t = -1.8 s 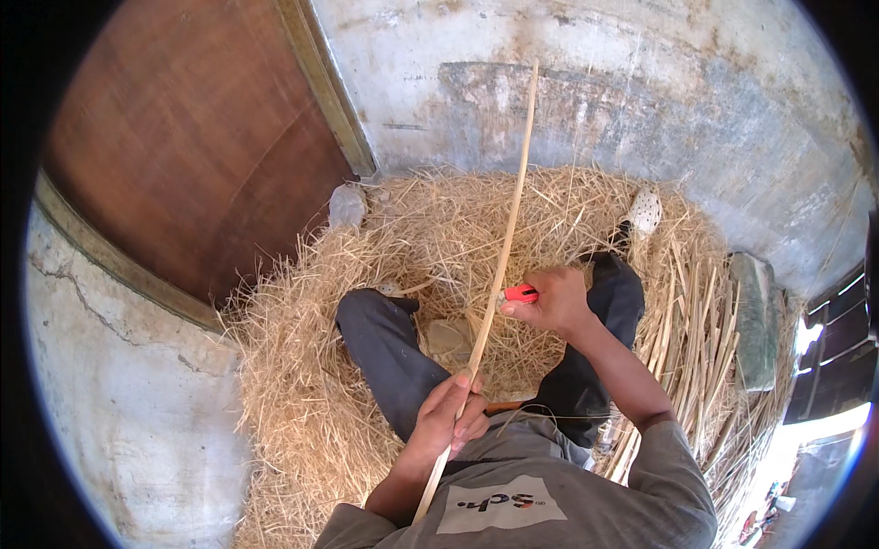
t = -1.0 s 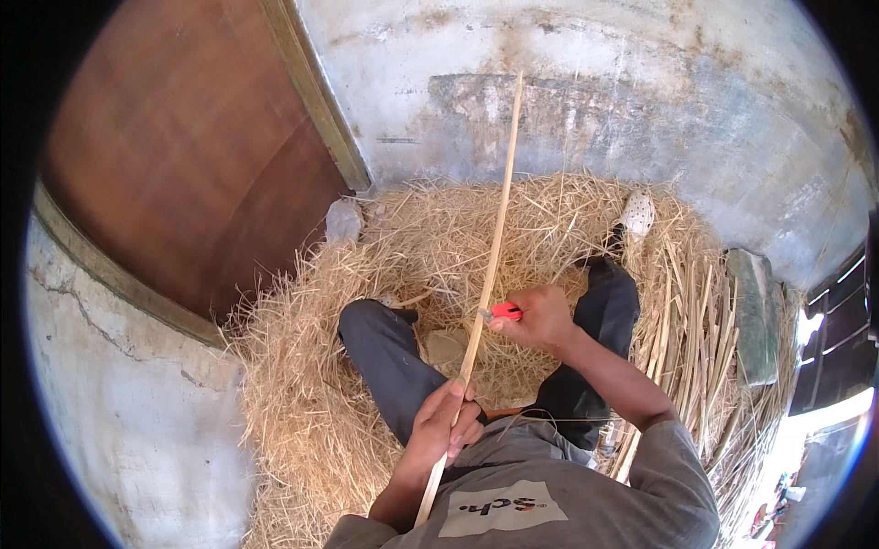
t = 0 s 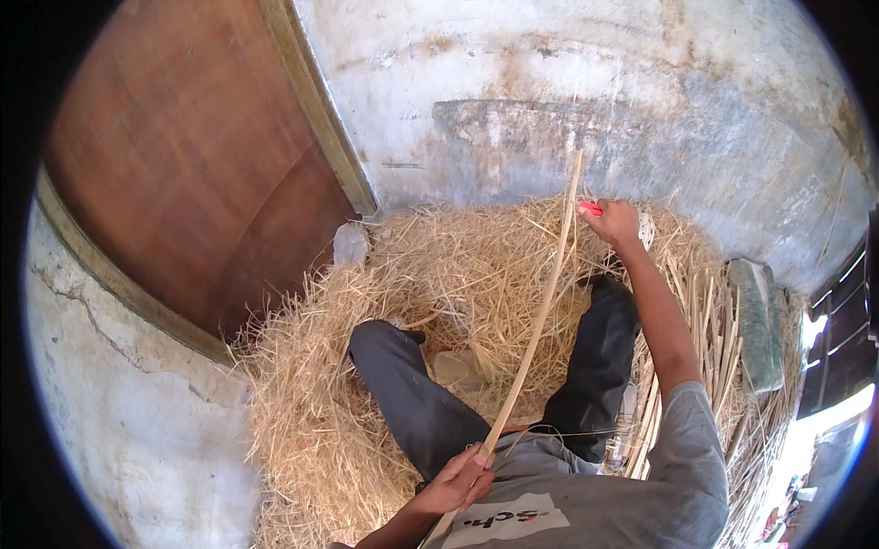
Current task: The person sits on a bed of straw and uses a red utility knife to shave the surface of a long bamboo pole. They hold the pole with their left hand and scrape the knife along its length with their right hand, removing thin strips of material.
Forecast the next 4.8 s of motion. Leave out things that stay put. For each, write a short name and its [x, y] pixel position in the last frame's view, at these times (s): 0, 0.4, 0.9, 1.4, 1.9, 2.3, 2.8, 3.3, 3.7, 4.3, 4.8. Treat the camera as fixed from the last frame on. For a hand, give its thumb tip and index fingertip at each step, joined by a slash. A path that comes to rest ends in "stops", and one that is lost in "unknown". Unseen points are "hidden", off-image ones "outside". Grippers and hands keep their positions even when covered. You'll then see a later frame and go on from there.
long bamboo strip: [537, 334] [557, 329] [548, 343] [464, 310] [525, 319] [542, 320] [520, 332] [482, 305] [488, 304] [484, 313] [461, 322]
red utility knife: [591, 209] [617, 198] [687, 212] [519, 321] [595, 167] [631, 156] [702, 195] [544, 310] [498, 356] [502, 324] [488, 298]
left hand: [480, 450]/[489, 468] [478, 472]/[487, 486] [452, 489]/[471, 479] [448, 406]/[454, 418] [471, 468]/[470, 476] [475, 478]/[472, 482] [468, 467]/[466, 471] [460, 402]/[466, 414] [466, 387]/[473, 402] [471, 401]/[469, 414] [456, 400]/[458, 414]
right hand: [578, 207]/[600, 212] [606, 195]/[628, 209] [676, 201]/[689, 226] [514, 314]/[526, 329] [578, 163]/[579, 177] [617, 148]/[611, 161] [687, 182]/[681, 188] [533, 326]/[558, 319] [486, 371]/[519, 356] [485, 347]/[522, 329] [474, 318]/[509, 299]

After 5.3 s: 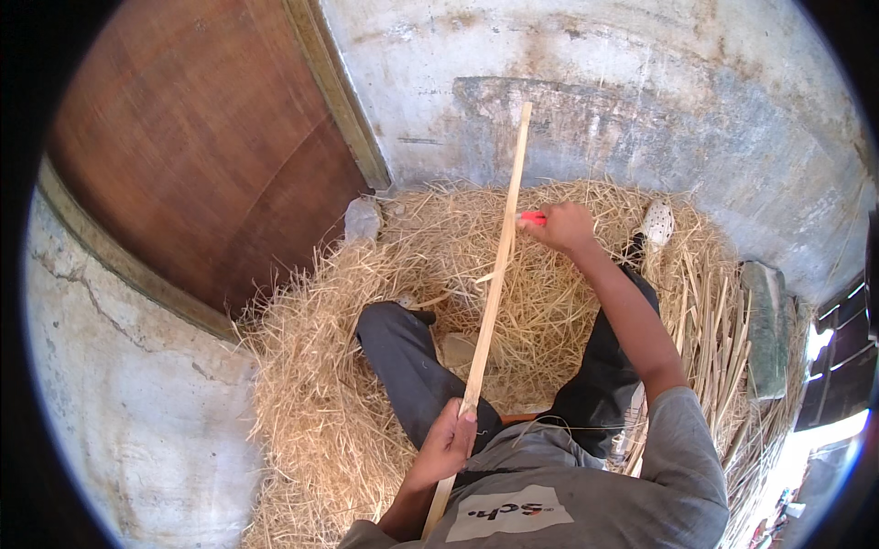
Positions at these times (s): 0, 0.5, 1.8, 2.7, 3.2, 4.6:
long bamboo strip: [490, 316] [560, 318] [508, 315] [570, 323] [576, 328] [507, 299]
red utility knife: [533, 218] [671, 173] [532, 298] [630, 184] [626, 197] [525, 310]
left hand: [474, 414]/[473, 425] [484, 467]/[485, 471] [476, 392]/[491, 410] [490, 461]/[501, 475] [489, 469]/[496, 484] [487, 372]/[496, 384]
right hand: [518, 222]/[549, 222] [657, 166]/[669, 195] [512, 316]/[545, 304] [626, 177]/[637, 194] [628, 187]/[634, 202] [504, 332]/[541, 317]

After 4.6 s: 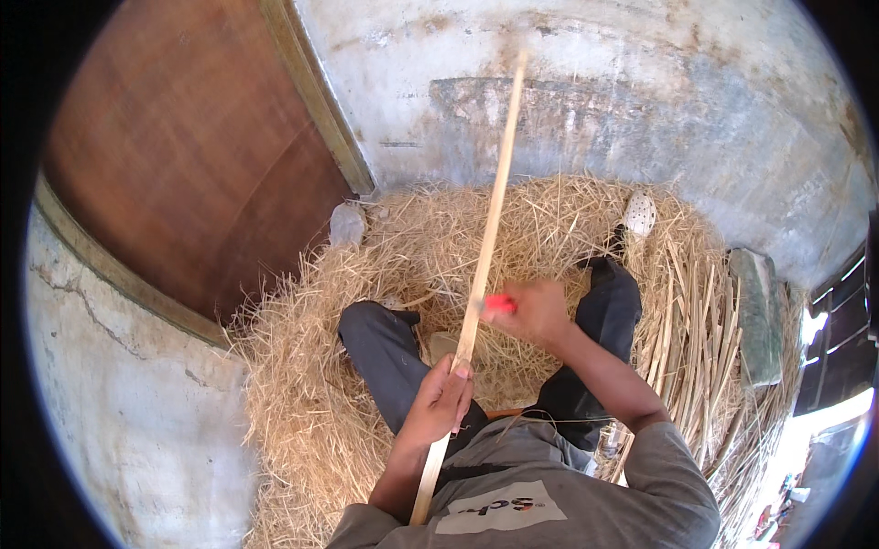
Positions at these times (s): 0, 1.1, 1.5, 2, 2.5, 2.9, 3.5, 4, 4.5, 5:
long bamboo strip: [478, 292] [516, 287] [555, 286] [461, 287] [459, 300] [466, 299] [490, 293] [537, 296] [472, 294] [472, 299]
red utility knife: [499, 303] [565, 175] [625, 132] [551, 238] [478, 332] [491, 289] [537, 192] [606, 143] [498, 326] [496, 296]
left hand: [460, 365]/[471, 377] [482, 402]/[488, 414] [488, 432]/[503, 435] [447, 387]/[455, 395] [450, 385]/[452, 396] [454, 389]/[453, 402] [466, 410]/[464, 421] [485, 430]/[484, 435] [456, 382]/[461, 392] [457, 396]/[455, 403]
right hand: [477, 325]/[516, 310] [555, 168]/[580, 177] [610, 128]/[633, 145] [546, 235]/[557, 256] [466, 340]/[499, 325] [472, 305]/[508, 288] [520, 195]/[549, 197] [591, 131]/[610, 161] [486, 328]/[520, 319] [478, 324]/[516, 302]

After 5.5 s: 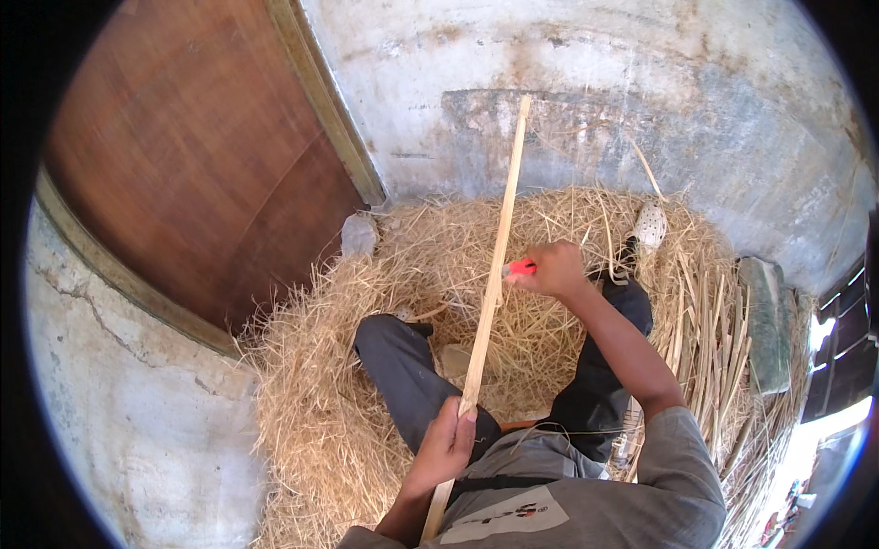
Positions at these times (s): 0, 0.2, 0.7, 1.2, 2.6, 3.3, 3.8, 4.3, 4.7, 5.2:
long bamboo strip: [488, 313] [495, 317] [548, 323] [489, 318] [513, 332] [543, 324] [494, 316] [498, 323] [496, 321] [525, 328]
red utility knife: [521, 268] [534, 238] [611, 182] [509, 355] [549, 264] [603, 181] [522, 335] [520, 311] [530, 261] [581, 191]
left hand: [473, 414]/[469, 421] [478, 420]/[473, 430] [501, 447]/[496, 449] [474, 402]/[477, 405] [489, 429]/[483, 427] [495, 454]/[489, 452] [479, 406]/[482, 405] [479, 414]/[476, 410] [477, 418]/[470, 416] [487, 447]/[479, 443]
right hand: [506, 281]/[539, 268] [519, 244]/[547, 240] [595, 174]/[617, 199] [499, 362]/[530, 348] [527, 273]/[548, 270] [586, 172]/[602, 194] [511, 336]/[541, 331] [499, 337]/[534, 319] [509, 275]/[540, 264] [561, 187]/[580, 211]

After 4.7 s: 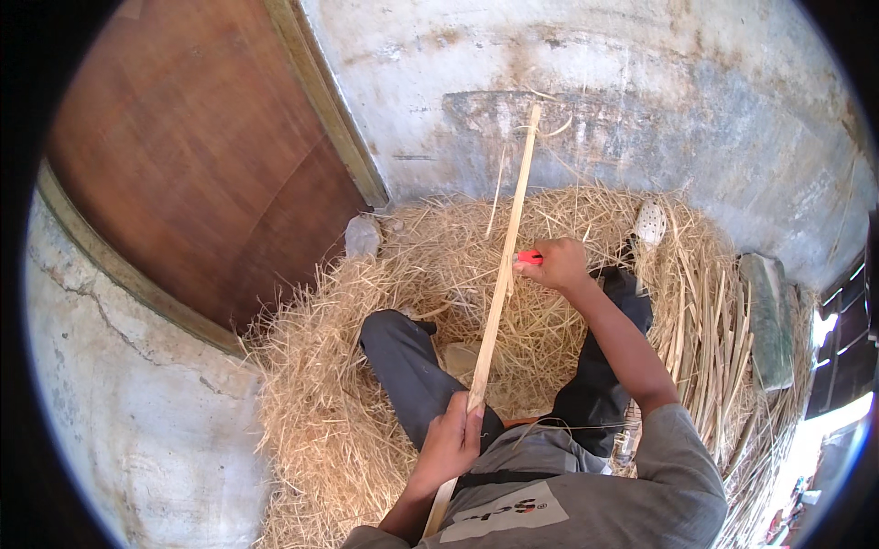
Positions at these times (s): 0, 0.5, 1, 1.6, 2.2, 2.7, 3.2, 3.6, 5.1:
long bamboo strip: [496, 316] [524, 323] [504, 316] [508, 324] [488, 324] [483, 320] [491, 333] [528, 341] [541, 346]
red utility knife: [529, 258] [578, 190] [547, 279] [537, 279] [498, 348] [504, 310] [530, 254] [597, 231] [608, 198]
left hand: [478, 411]/[472, 409] [488, 441]/[480, 436] [484, 420]/[484, 418] [491, 422]/[490, 396] [474, 416]/[466, 386] [473, 410]/[463, 379] [473, 427]/[466, 402] [493, 448]/[491, 423] [493, 464]/[490, 440]
right hand: [508, 272]/[538, 261] [558, 186]/[577, 209] [532, 277]/[556, 288] [513, 303]/[544, 300] [485, 362]/[523, 336] [489, 337]/[527, 307] [512, 262]/[539, 264] [579, 228]/[597, 249] [593, 189]/[612, 209]

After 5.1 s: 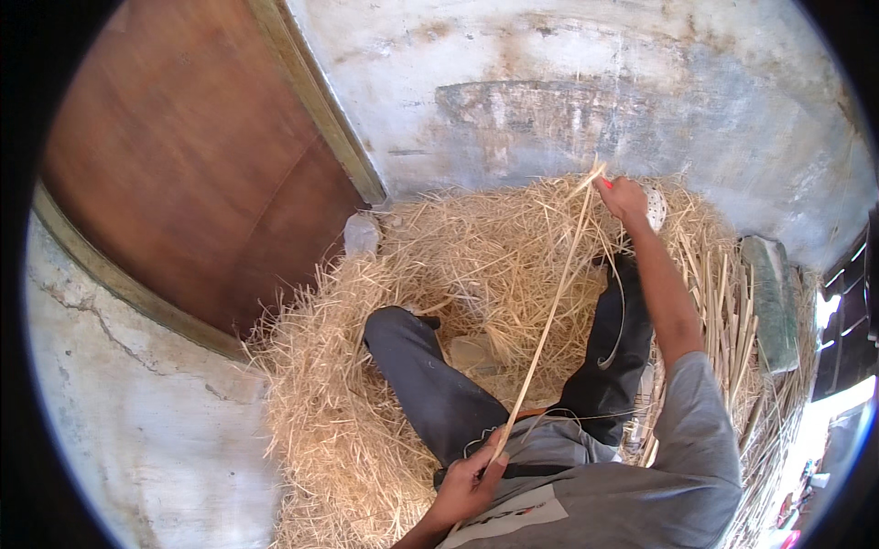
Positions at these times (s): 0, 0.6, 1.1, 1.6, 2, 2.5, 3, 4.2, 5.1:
long bamboo strip: [544, 336] [505, 306] [500, 308] [507, 312] [507, 308] [493, 311] [480, 309] [521, 302] [500, 305]
red utility knife: [604, 184] [534, 287] [526, 269] [543, 203] [580, 218] [505, 346] [503, 296] [589, 201] [525, 279]
left hand: [502, 457]/[497, 433] [488, 403]/[488, 375] [489, 408]/[487, 381] [492, 426]/[492, 398] [487, 421]/[488, 393] [485, 407]/[480, 379] [480, 403]/[473, 376] [491, 415]/[503, 398] [479, 402]/[499, 386]
right hand: [589, 176]/[608, 195] [512, 308]/[544, 305] [508, 285]/[539, 274] [532, 200]/[555, 210] [561, 213]/[582, 235] [496, 350]/[529, 333] [491, 306]/[523, 284] [579, 196]/[594, 223] [508, 293]/[542, 273]

